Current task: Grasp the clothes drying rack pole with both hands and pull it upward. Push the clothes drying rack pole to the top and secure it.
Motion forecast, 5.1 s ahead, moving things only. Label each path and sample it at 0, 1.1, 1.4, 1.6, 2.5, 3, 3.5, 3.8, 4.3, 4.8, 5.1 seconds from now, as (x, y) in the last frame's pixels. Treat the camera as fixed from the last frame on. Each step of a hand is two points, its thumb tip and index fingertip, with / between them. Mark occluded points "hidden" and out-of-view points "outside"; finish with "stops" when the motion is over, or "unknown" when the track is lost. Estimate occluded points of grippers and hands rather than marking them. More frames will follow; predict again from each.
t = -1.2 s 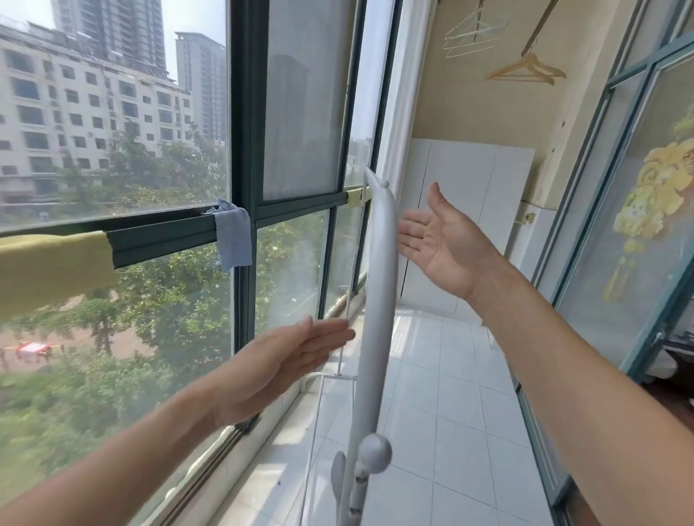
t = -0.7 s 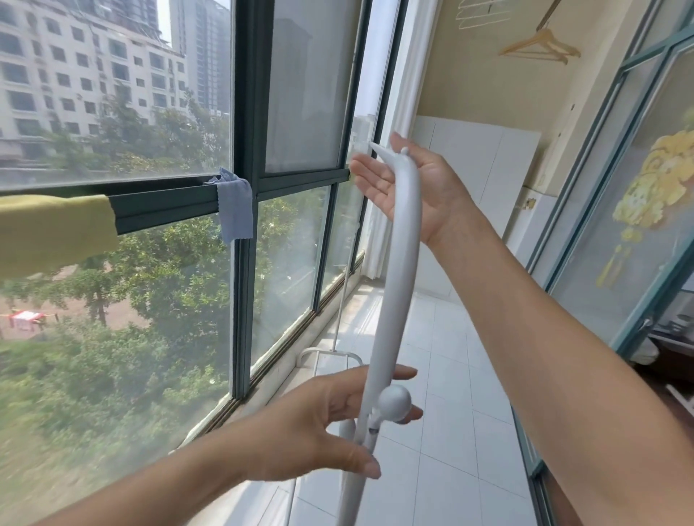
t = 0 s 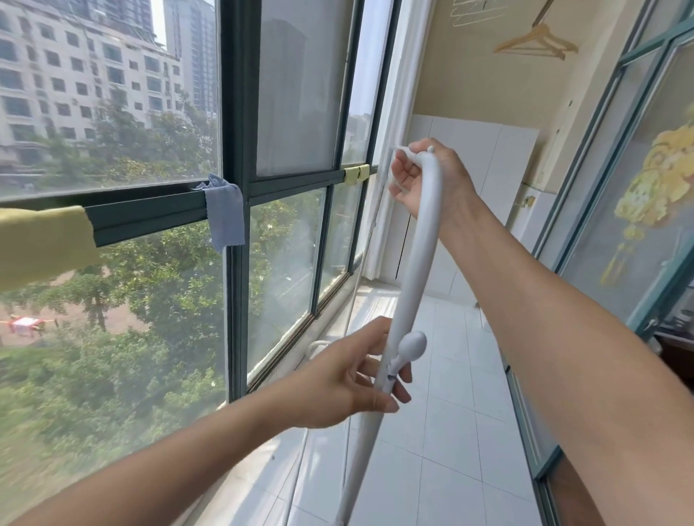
white metal clothes drying rack: (382, 388) (397, 267) (396, 249) (395, 235) (415, 225) (424, 218) (427, 212) (434, 208) stops
left hand: (393, 398)/(404, 351) (403, 269)/(405, 248) (401, 251)/(406, 232) (400, 241)/(404, 224) (411, 246)/(416, 223) (419, 237)/(425, 216) (423, 228)/(429, 210) (430, 224)/(433, 210) (434, 220)/(438, 207) (433, 221)/(434, 209) (431, 219)/(431, 206)
right hand: (403, 146)/(402, 147) (416, 146)/(411, 146) (408, 146)/(407, 150) (403, 154)/(402, 157) (424, 163)/(426, 164) (433, 164)/(430, 161) (437, 162)/(435, 161) (443, 160)/(441, 159) stops

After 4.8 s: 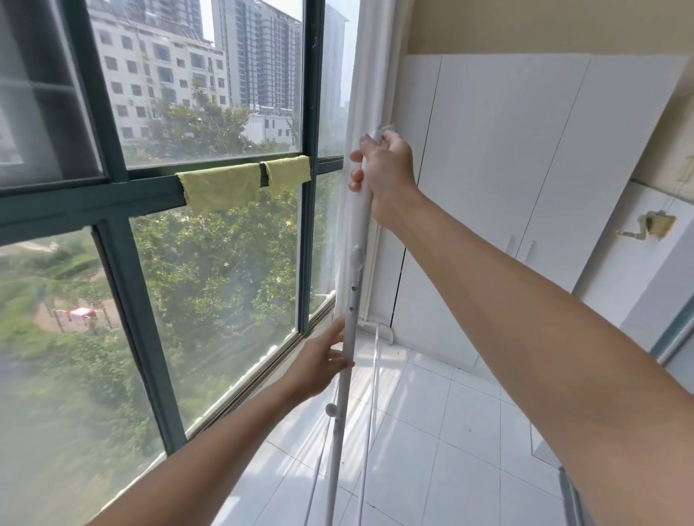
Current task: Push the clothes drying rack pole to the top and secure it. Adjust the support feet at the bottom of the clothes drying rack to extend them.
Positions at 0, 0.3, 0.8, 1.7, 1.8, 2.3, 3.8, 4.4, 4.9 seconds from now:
white metal clothes drying rack: (352, 312) (340, 314) (339, 319) (339, 319) (339, 319) (332, 316) (146, 269) (113, 266) (120, 268)
left hand: (347, 361)/(357, 316) (335, 361)/(341, 308) (304, 391)/(300, 346) (345, 400)/(324, 368) (348, 396)/(325, 364) (344, 367)/(338, 367) (159, 315)/(158, 310) (132, 311)/(129, 307) (137, 310)/(135, 309)
right hand: (365, 141)/(370, 134) (350, 150)/(356, 144) (409, 280)/(412, 272) (456, 377)/(445, 361) (446, 370)/(434, 354) (356, 313)/(347, 298) (130, 241)/(127, 239) (93, 237)/(92, 237) (103, 238)/(99, 239)

